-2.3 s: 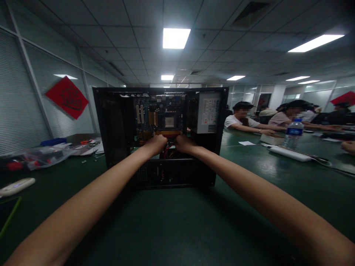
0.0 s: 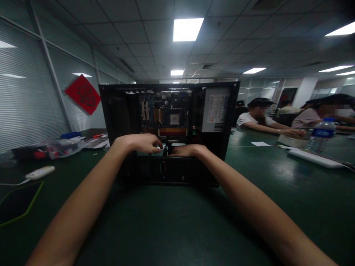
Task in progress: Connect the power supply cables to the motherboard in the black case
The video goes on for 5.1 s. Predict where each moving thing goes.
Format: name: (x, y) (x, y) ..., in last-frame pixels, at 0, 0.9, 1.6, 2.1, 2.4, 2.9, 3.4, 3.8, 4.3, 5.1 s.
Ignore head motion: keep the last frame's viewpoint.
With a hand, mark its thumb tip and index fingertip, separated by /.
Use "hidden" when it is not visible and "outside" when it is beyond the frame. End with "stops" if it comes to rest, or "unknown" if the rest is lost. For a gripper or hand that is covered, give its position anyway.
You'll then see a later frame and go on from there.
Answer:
multicolored power cable bundle with black connector: (168, 149) (169, 129) (179, 126) (185, 126) (189, 125) (185, 116) (184, 118) (184, 126) (181, 126) (178, 128)
left hand: (158, 151)/(162, 149) (163, 123)/(166, 123) (175, 137)/(187, 116) (180, 130)/(186, 114) (183, 123)/(186, 116) (175, 117)/(173, 115) (172, 119)/(172, 109) (171, 122)/(181, 101) (171, 121)/(178, 103) (168, 124)/(173, 107)
right hand: (167, 160)/(171, 162) (161, 121)/(172, 137) (177, 137)/(183, 142) (178, 126)/(188, 139) (179, 117)/(192, 135) (179, 99)/(189, 124) (172, 106)/(185, 128) (168, 112)/(184, 126) (167, 112)/(182, 127) (164, 113)/(173, 128)

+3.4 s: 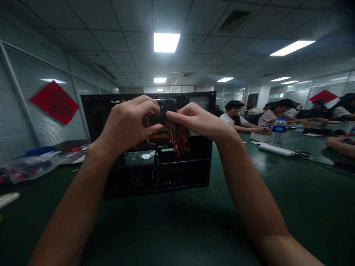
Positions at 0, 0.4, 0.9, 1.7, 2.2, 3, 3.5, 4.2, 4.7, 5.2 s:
multicolored power cable bundle with black connector: (174, 126) (174, 132) (171, 133) (168, 135) (167, 138) (170, 140) (173, 139) (171, 141) stops
left hand: (163, 127)/(161, 117) (161, 130)/(170, 110) (161, 129)/(166, 112) (159, 132)/(162, 115) (157, 134)/(163, 118) (163, 138)/(166, 120) (166, 143)/(168, 127) (164, 145)/(162, 130) (162, 145)/(161, 132) (164, 147)/(165, 132)
right hand: (163, 116)/(176, 134) (159, 121)/(174, 133) (158, 121)/(172, 133) (154, 122)/(163, 135) unknown

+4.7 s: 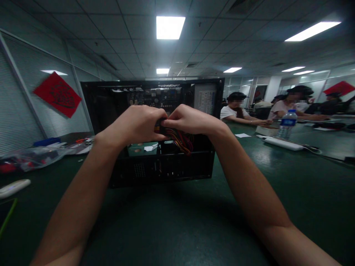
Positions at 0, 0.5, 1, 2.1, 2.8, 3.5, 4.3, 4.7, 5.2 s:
multicolored power cable bundle with black connector: (173, 133) (174, 133) (165, 126) (166, 134) (167, 132) (164, 138) (162, 144) stops
left hand: (165, 136)/(163, 123) (166, 137)/(167, 123) (159, 132)/(160, 116) (159, 130)/(160, 123) (164, 129)/(164, 123) (161, 133)/(162, 133) (159, 141)/(163, 141) stops
right hand: (162, 126)/(173, 133) (163, 125)/(176, 131) (165, 124)/(153, 108) (161, 125)/(155, 124) (165, 124)/(162, 122) (172, 132)/(168, 132) (166, 147)/(167, 145) (166, 146)/(167, 145) (167, 142)/(165, 140)

